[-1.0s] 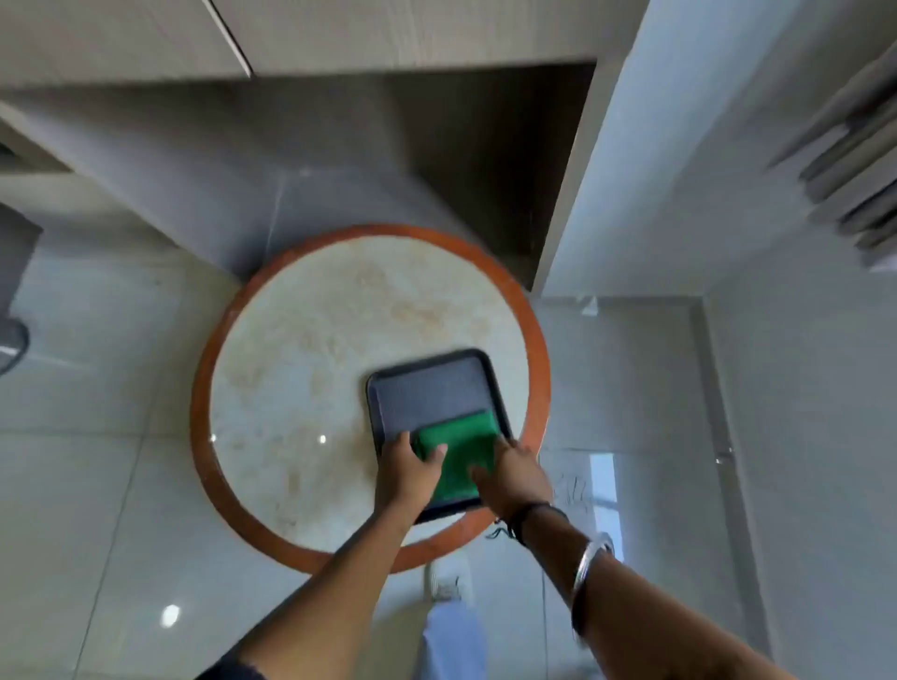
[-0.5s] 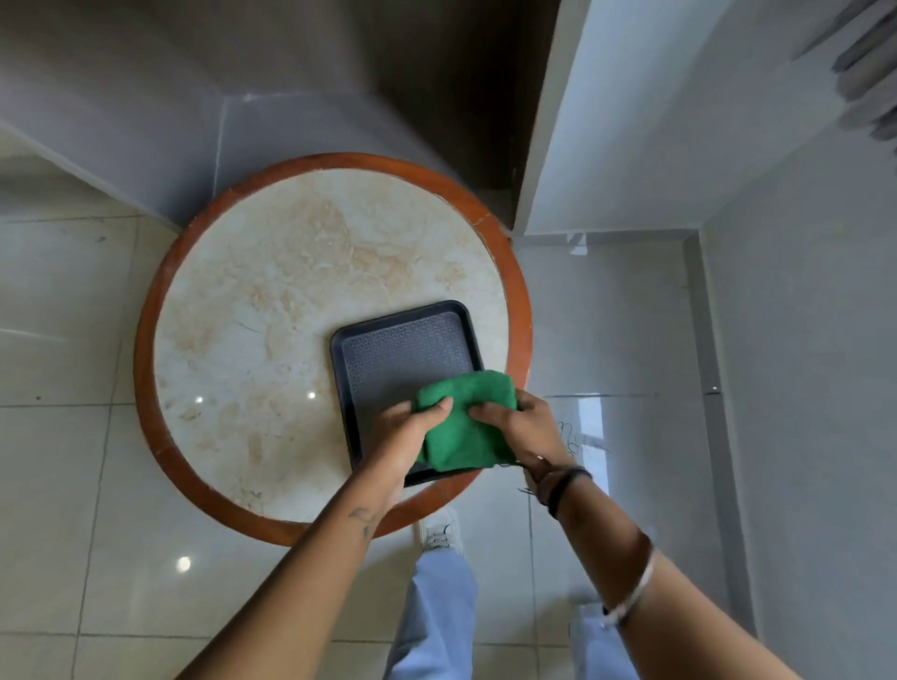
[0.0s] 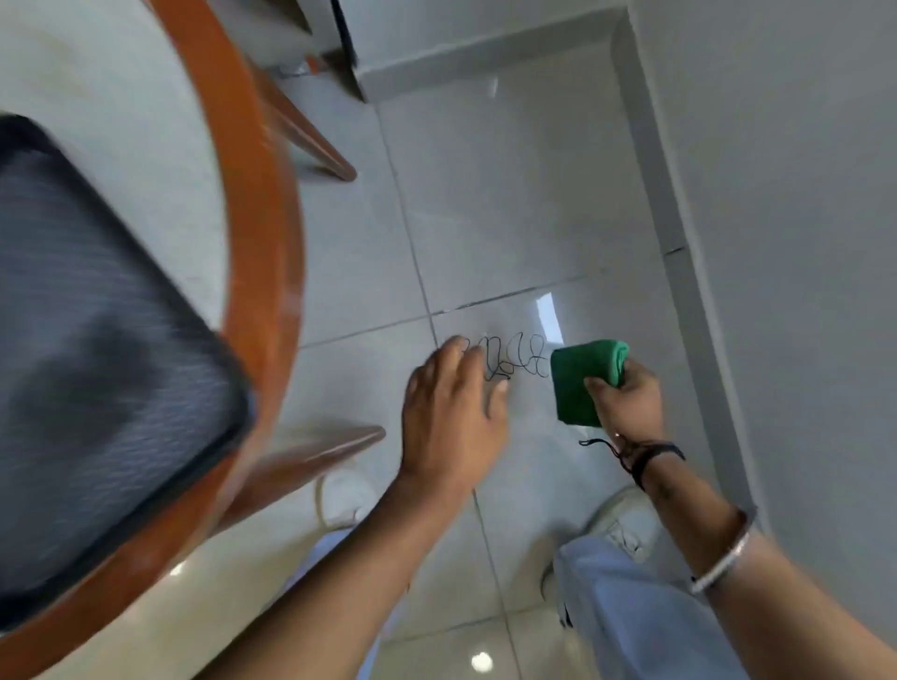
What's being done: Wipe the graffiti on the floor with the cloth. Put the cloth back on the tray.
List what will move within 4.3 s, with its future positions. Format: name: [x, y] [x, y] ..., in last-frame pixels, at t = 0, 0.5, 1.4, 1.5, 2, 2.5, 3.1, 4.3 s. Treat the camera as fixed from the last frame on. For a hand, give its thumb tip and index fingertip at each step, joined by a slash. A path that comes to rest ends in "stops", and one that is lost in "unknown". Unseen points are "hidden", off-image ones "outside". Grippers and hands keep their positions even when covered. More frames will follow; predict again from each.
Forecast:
folded green cloth: [587, 381] [531, 360] [573, 333] [532, 331] [471, 366] [464, 343] [501, 376] [487, 484]
left hand: [498, 386]/[480, 358] [453, 400]/[426, 339] [446, 420]/[425, 341] [447, 420]/[425, 341] [447, 420]/[424, 342] [446, 419]/[419, 339] [446, 420]/[418, 339] [346, 431]/[435, 422]
right hand: [593, 388]/[591, 373] [503, 397]/[519, 368] [530, 342]/[557, 330] [486, 376]/[502, 352] [453, 406]/[460, 378] [463, 394]/[463, 366] [504, 410]/[500, 383] [579, 500]/[513, 455]

